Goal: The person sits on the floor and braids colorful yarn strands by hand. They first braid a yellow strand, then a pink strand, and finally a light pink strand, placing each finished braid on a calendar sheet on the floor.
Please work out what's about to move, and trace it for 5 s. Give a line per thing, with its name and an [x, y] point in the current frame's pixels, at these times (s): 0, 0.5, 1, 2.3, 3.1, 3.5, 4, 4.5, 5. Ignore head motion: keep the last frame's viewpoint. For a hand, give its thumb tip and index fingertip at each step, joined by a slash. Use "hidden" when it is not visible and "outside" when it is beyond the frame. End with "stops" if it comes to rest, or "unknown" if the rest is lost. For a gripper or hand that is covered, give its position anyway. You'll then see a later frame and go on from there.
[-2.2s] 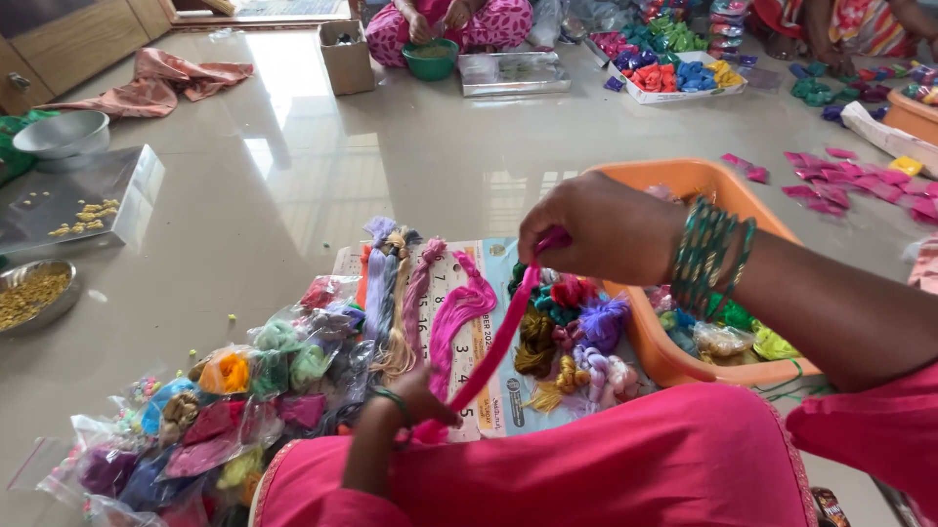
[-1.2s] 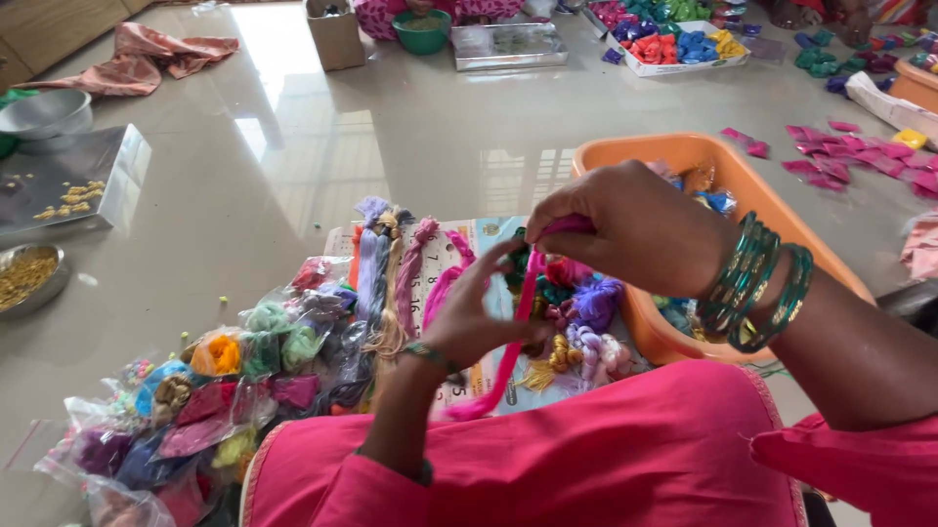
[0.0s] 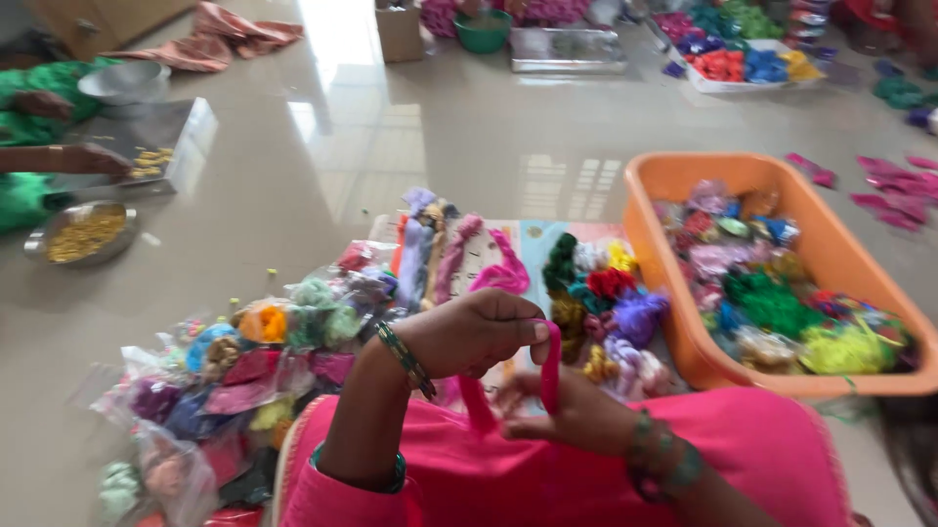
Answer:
bright pink yarn skein: [550, 359] [586, 293] [552, 273] [518, 358] [490, 325] [495, 321] [479, 314] [480, 327] [481, 366]
left hand: [540, 326]/[538, 352] [506, 345]/[511, 362] [557, 296]/[573, 310] [457, 297]/[487, 299] [485, 312]/[514, 310] [494, 313]/[508, 320] [490, 318]/[493, 328] [482, 345]/[474, 360] [488, 393]/[490, 416]
right hand: [515, 433]/[506, 384] [697, 226]/[666, 221] [604, 236]/[579, 228] [641, 436]/[598, 395] [521, 318]/[505, 296] [519, 316]/[525, 308] [517, 322]/[508, 314] [497, 345]/[488, 320] [493, 376]/[482, 365]

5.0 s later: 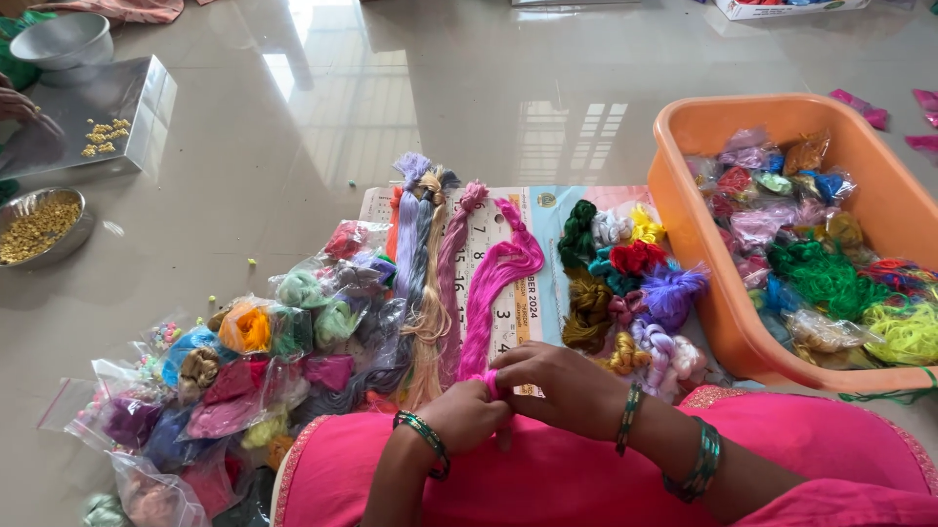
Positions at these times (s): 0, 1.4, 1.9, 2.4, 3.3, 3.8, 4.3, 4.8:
bright pink yarn skein: [491, 384] [514, 309] [537, 314] [518, 299] [463, 283] [548, 283] [529, 306] [589, 279]
left hand: [501, 410]/[504, 435] [481, 333]/[491, 328] [488, 350]/[504, 364] [410, 313]/[427, 317] [304, 300]/[314, 325] [442, 309]/[441, 316] [511, 372]/[478, 301] [493, 347]/[495, 364]
right hand: [506, 404]/[493, 390] [569, 291]/[556, 312] [613, 268]/[607, 269] [622, 289]/[607, 289] [625, 252]/[613, 264] [685, 208]/[661, 201] [569, 289]/[540, 282] [743, 182]/[726, 168]

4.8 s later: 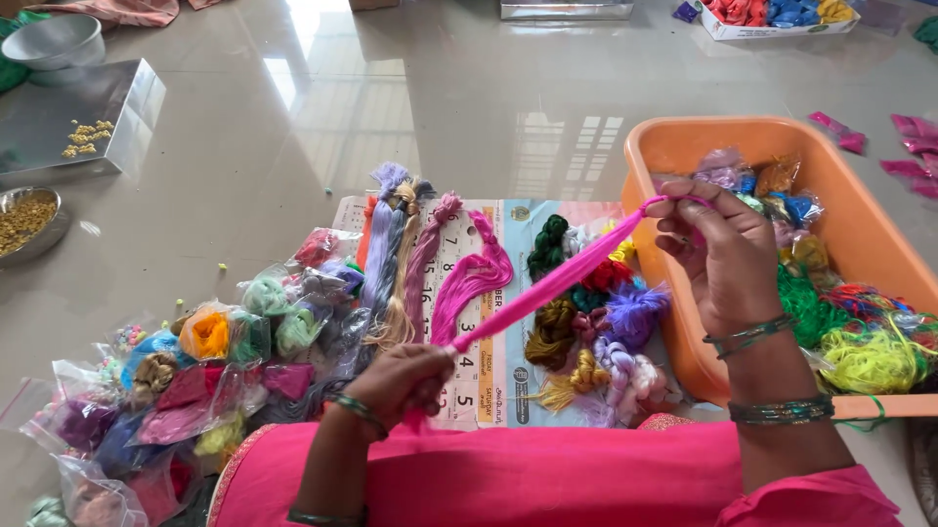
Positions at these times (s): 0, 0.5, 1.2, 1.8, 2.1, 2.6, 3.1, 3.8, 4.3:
bright pink yarn skein: [539, 293] [463, 376] [489, 355] [490, 339] [484, 327] [480, 325] [468, 318] [447, 368] [493, 348]
left hand: [447, 356]/[448, 374] [439, 313]/[488, 371] [479, 352]/[478, 350] [461, 324]/[467, 335] [461, 325]/[467, 334] [441, 311]/[456, 331] [433, 334]/[441, 334] [414, 303]/[444, 327] [485, 368]/[495, 346]
right hand: [687, 204]/[670, 190] [491, 357]/[468, 356] [500, 330]/[489, 344] [504, 317]/[489, 308] [485, 340]/[481, 320] [531, 283]/[515, 287] [561, 272]/[543, 275] [480, 374]/[465, 369] [503, 318]/[485, 326]

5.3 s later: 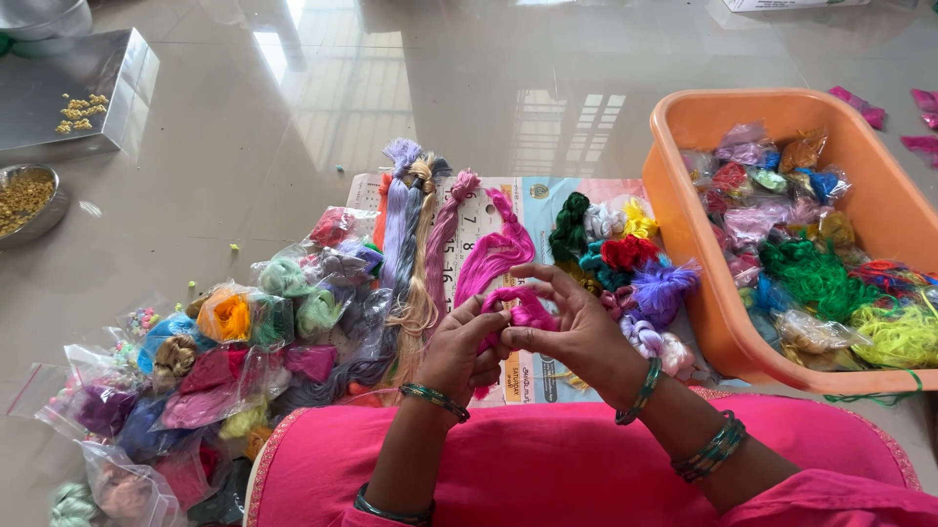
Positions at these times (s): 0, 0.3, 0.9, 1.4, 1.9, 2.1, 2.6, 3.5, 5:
bright pink yarn skein: [513, 309] [514, 325] [522, 334] [515, 327] [526, 306] [525, 308] [517, 319] [505, 307] [524, 329]
left hand: [498, 312]/[502, 309] [490, 306]/[488, 305] [505, 327]/[508, 313] [492, 317]/[485, 312] [515, 322]/[513, 332] [506, 316]/[508, 322] [497, 311]/[505, 316] [471, 296]/[482, 309] [509, 334]/[503, 307]
right hand: [511, 335]/[508, 274] [517, 339]/[506, 296] [536, 308]/[535, 298] [517, 334]/[517, 309] [532, 309]/[526, 287] [528, 315]/[521, 290] [519, 328]/[515, 302] [553, 297]/[554, 288] [523, 346]/[510, 324]

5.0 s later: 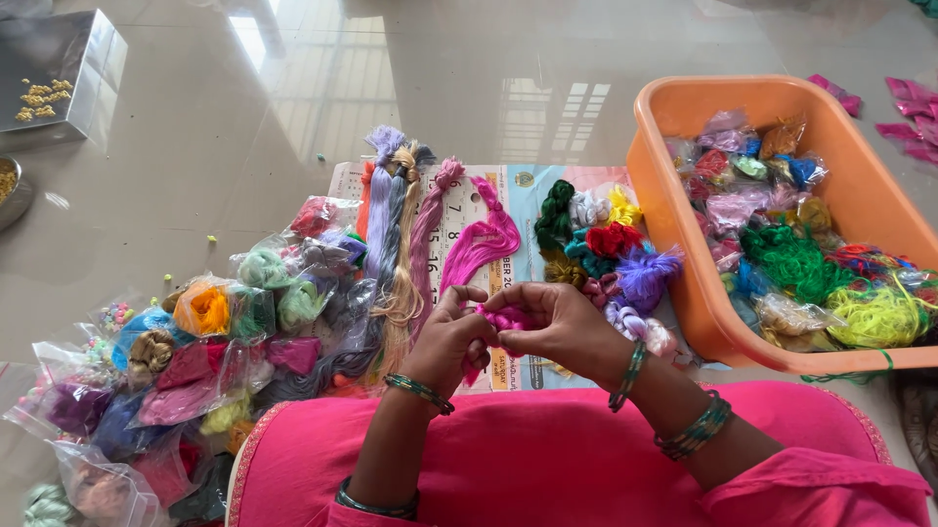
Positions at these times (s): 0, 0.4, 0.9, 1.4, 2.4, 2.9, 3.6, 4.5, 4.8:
bright pink yarn skein: [503, 318] [506, 306] [511, 296] [516, 298] [508, 298] [510, 312] [515, 309] [492, 310] [502, 318]
left hand: [488, 323]/[483, 296] [508, 305]/[488, 289] [508, 300]/[504, 299] [498, 299]/[505, 301] [497, 301]/[496, 293] [500, 312]/[498, 318] [509, 309]/[503, 297] [474, 294]/[486, 306] [486, 294]/[491, 307]
right hand: [502, 335]/[489, 313] [509, 314]/[501, 291] [516, 301]/[505, 280] [518, 300]/[514, 301] [503, 313]/[503, 295] [514, 303]/[510, 298] [531, 288]/[517, 298] [505, 309]/[505, 305] [514, 307]/[521, 311]

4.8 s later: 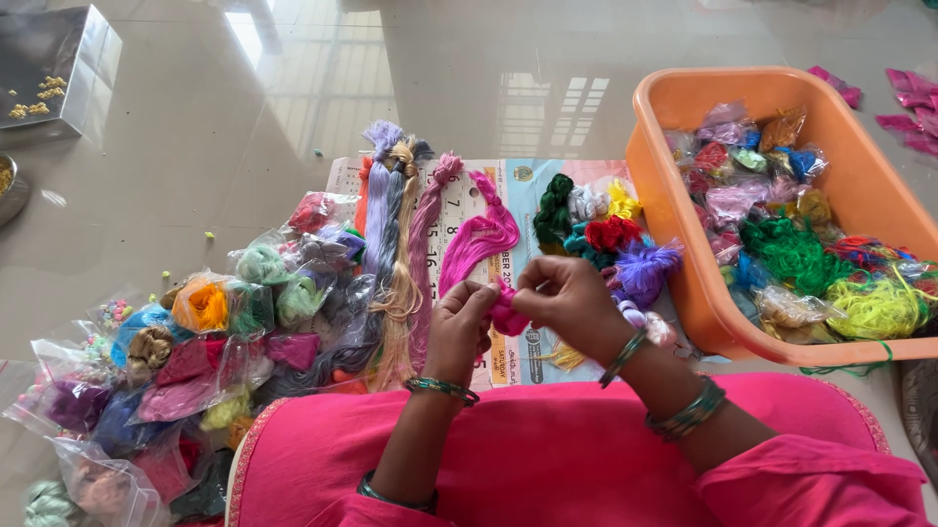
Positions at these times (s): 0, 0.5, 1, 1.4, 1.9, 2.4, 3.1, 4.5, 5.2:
bright pink yarn skein: [506, 309] [514, 312] [517, 304] [601, 243] stops
bright pink yarn skein: [475, 242] [475, 242] [475, 242] [475, 242] [456, 242] [451, 233] [545, 266] [574, 216] [577, 237]
left hand: [489, 285]/[494, 299] [505, 306]/[511, 306] [516, 315]/[515, 307] [458, 287]/[447, 274] [420, 275]/[425, 269] [418, 265]/[420, 257] [511, 262]/[518, 253] [565, 221]/[556, 225] [607, 266]/[573, 196]
right hand: [517, 298]/[524, 302] [525, 282]/[524, 289] [523, 295]/[519, 292] [606, 242]/[601, 231] [474, 211]/[475, 199] [494, 166]/[499, 159] [565, 236]/[552, 226] [597, 188]/[580, 165] [593, 205]/[570, 186]

